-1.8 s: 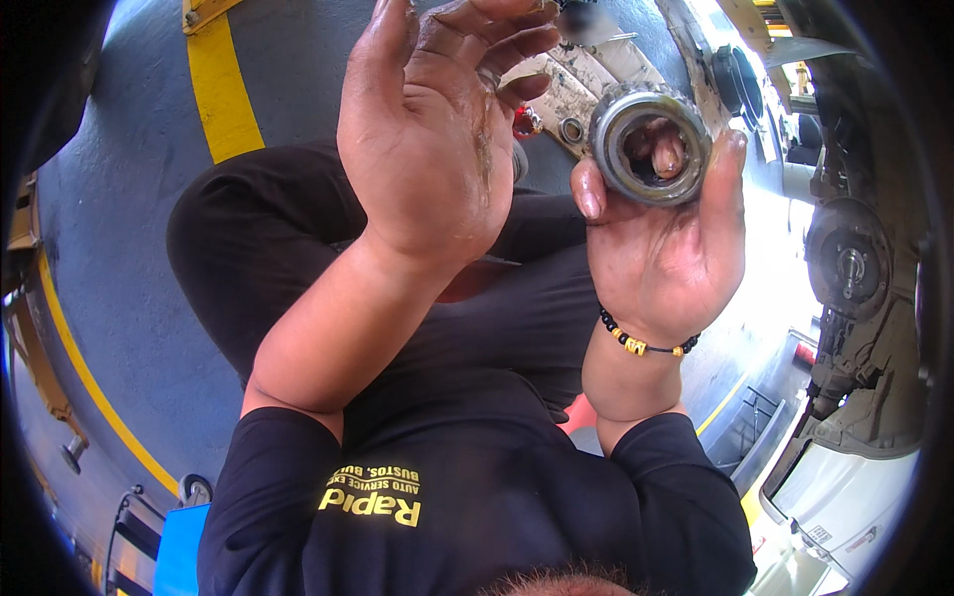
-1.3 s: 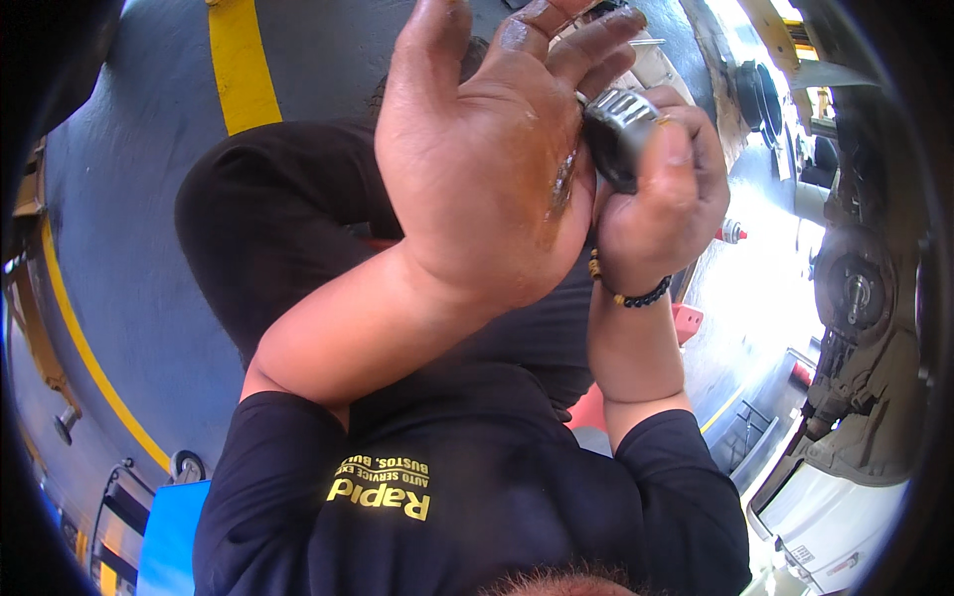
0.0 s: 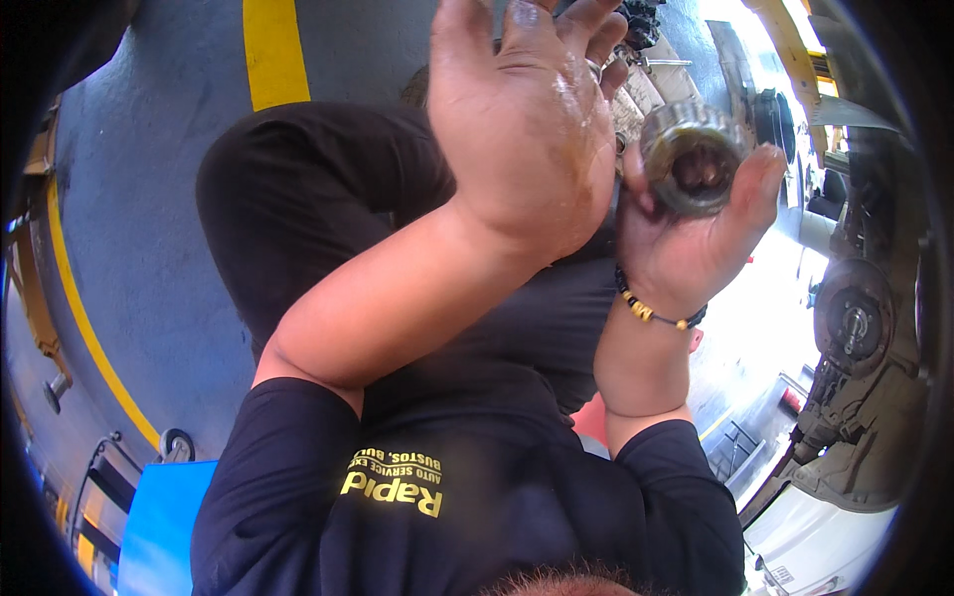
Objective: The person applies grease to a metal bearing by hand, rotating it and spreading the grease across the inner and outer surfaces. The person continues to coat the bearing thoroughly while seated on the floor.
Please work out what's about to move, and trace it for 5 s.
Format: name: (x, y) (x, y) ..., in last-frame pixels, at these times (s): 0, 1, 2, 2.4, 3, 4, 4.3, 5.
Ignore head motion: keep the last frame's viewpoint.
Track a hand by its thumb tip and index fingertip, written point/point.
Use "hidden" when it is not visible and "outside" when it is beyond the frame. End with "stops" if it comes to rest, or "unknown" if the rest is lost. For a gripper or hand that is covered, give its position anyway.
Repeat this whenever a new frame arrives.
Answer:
metal tapered roller bearing: (693, 158) (646, 177) (642, 170) (675, 148) (680, 135) (664, 123) (675, 145) (630, 126)
left hand: outside outside outside outside outside outside/(613, 1) (434, 3)/outside (304, 62)/outside
right hand: (744, 161)/(718, 123) (689, 145)/(678, 115) (717, 89)/(652, 95) (738, 113)/(691, 98) (752, 145)/(709, 116) (736, 120)/(700, 89) (713, 128)/(698, 104) (690, 95)/(654, 99)

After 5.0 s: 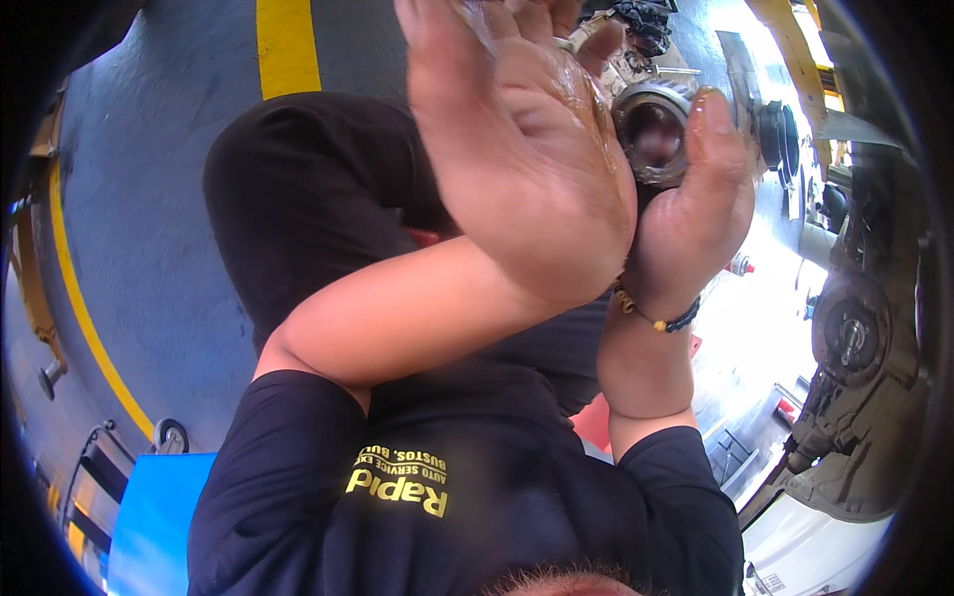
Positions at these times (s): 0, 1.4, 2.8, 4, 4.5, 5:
metal tapered roller bearing: (654, 133) (629, 147) (664, 199) (662, 165) (652, 168) (678, 188)
left hand: (348, 38)/outside (348, 21)/outside (404, 2)/outside outside (487, 21)/outside outside
right hand: (714, 107)/(678, 108) (648, 144)/(636, 137) (695, 154)/(675, 144) (721, 143)/(693, 121) (701, 160)/(645, 192) (747, 167)/(700, 151)

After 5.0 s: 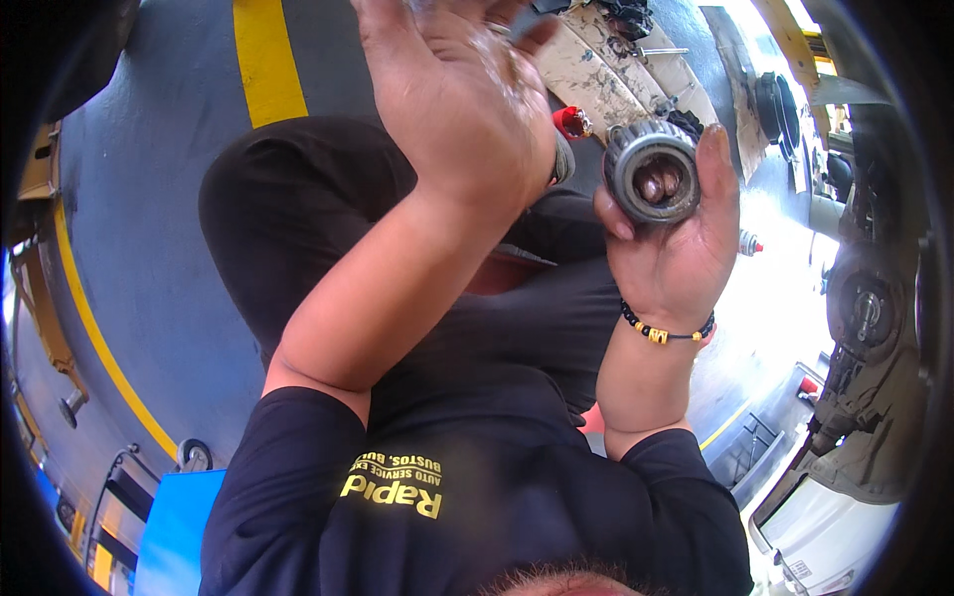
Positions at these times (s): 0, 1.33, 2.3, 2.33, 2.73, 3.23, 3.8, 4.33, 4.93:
metal tapered roller bearing: (653, 173) (618, 170) (654, 162) (647, 160) (653, 183) (631, 185) (628, 150) (671, 138) (653, 189)
left hand: (332, 11)/outside (304, 3)/outside (288, 66)/outside (282, 64)/outside (289, 48)/outside (263, 96)/outside (237, 133)/outside (228, 139)/outside (225, 113)/outside
right hand: (726, 140)/(671, 130) (638, 145)/(626, 157) (686, 143)/(669, 126) (678, 137)/(665, 126) (658, 158)/(649, 170) (662, 156)/(634, 146) (655, 132)/(631, 147) (720, 112)/(691, 103) (716, 154)/(655, 141)

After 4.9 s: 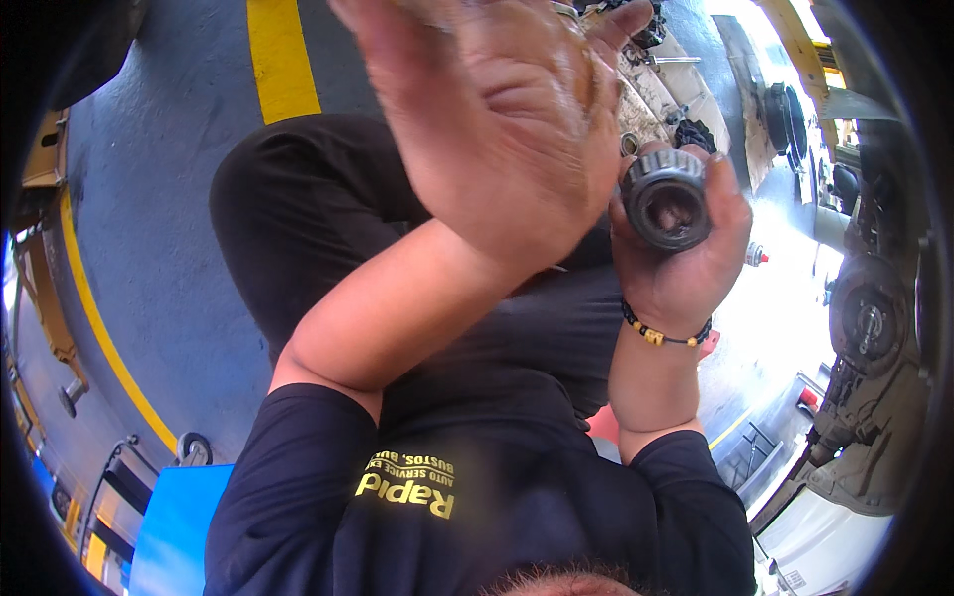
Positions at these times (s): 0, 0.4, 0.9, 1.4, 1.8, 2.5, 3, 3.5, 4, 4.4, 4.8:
metal tapered roller bearing: (668, 200) (712, 158) (665, 176) (662, 170) (637, 162) (695, 167) (741, 165) (726, 182) (708, 130) (723, 147) (742, 134)
left hand: (249, 105)/outside (311, 89)/outside (266, 115)/outside (244, 117)/outside (230, 108)/outside outside (658, 43)/(707, 87) (685, 158)/(716, 93) (694, 105)/(703, 84) (687, 91)/(708, 91) (572, 3)/(664, 29)
right hand: (731, 168)/(672, 153) (751, 143)/(739, 131) (686, 175)/(689, 173) (717, 151)/(677, 128) (646, 144)/(625, 157) (764, 175)/(723, 141) (688, 187)/(737, 188) (707, 212)/(742, 200) (756, 133)/(716, 100) (775, 159)/(735, 109) (779, 179)/(757, 122)

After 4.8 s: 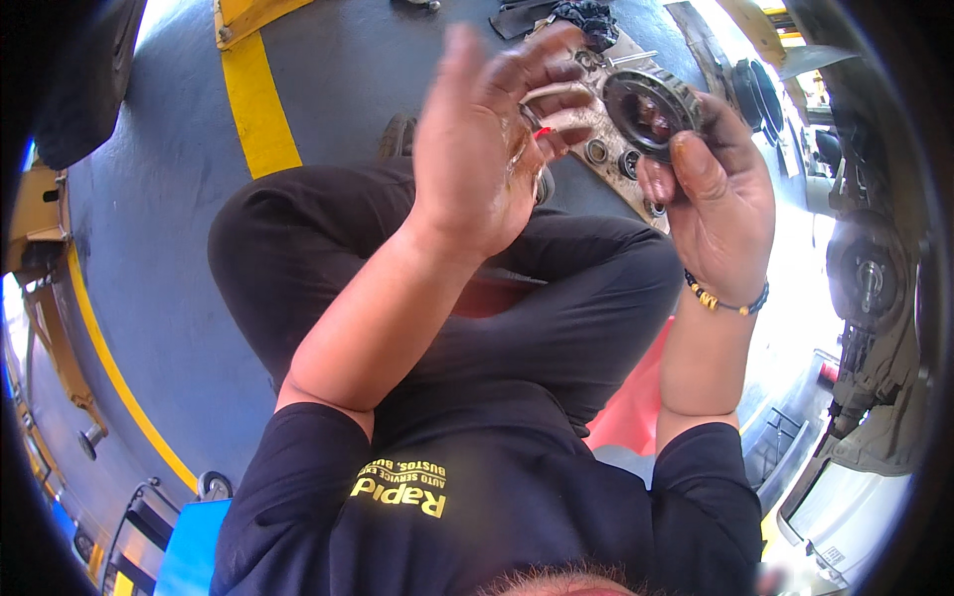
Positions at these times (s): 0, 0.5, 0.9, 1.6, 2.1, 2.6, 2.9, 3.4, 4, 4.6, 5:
metal tapered roller bearing: (651, 113) (568, 185) (592, 165) (563, 193) (582, 147) (607, 138) (604, 129) (591, 165) (583, 147) (606, 150) (659, 151)
left hand: (465, 38)/(570, 34) (343, 77)/(484, 2) (303, 94)/outside (323, 79)/outside (338, 64)/outside (363, 51)/outside (398, 57)/(588, 28) (408, 46)/(596, 33) (405, 55)/(598, 25) (392, 59)/(586, 123) (380, 70)/(615, 47)
right hand: (695, 147)/(670, 97) (615, 208)/(587, 150) (647, 169)/(598, 127) (598, 180)/(585, 151) (610, 175)/(598, 140) (641, 135)/(611, 111) (626, 148)/(602, 119) (583, 186)/(597, 151) (525, 198)/(567, 157) (675, 111)/(613, 110) (724, 124)/(675, 110)

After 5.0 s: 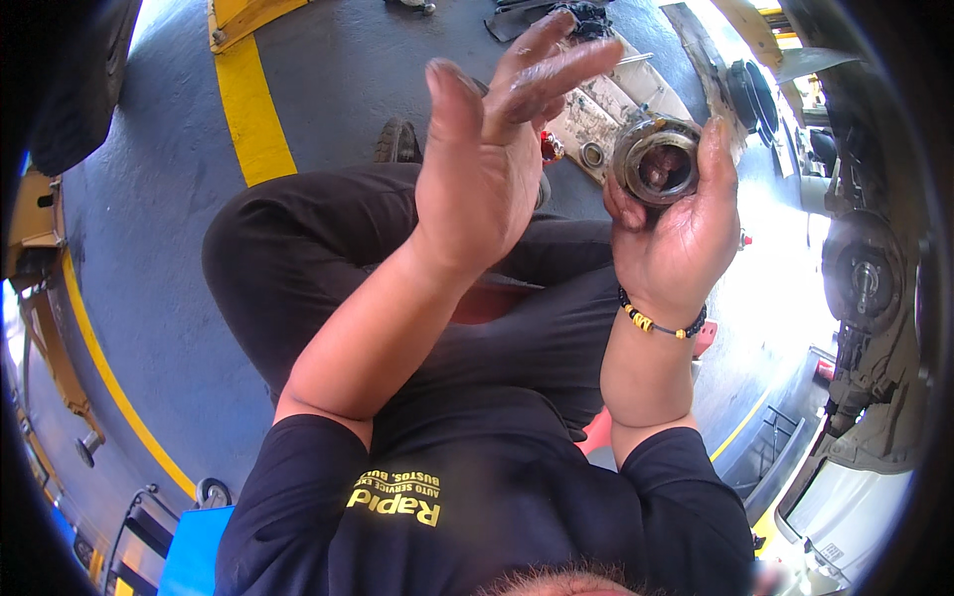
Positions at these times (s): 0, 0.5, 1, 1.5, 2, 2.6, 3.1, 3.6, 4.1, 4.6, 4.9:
metal tapered roller bearing: (657, 161) (535, 211) (543, 197) (543, 195) (597, 194) (599, 162) (550, 197) (548, 208) (575, 165) (617, 120) (549, 219)
left hand: (375, 81)/(615, 57) (256, 154)/outside (296, 98)/outside (312, 97)/outside (369, 58)/outside (387, 60)/(560, 5) (361, 66)/outside (422, 53)/outside (364, 58)/outside (385, 64)/(487, 26) (365, 64)/(459, 19)
right hand: (724, 134)/(674, 119) (544, 197)/(541, 207) (564, 149)/(557, 188) (548, 150)/(557, 182) (639, 211)/(592, 155) (641, 165)/(603, 139) (581, 185)/(555, 176) (555, 202)/(555, 176) (581, 184)/(577, 155) (672, 136)/(640, 92) (597, 221)/(562, 187)

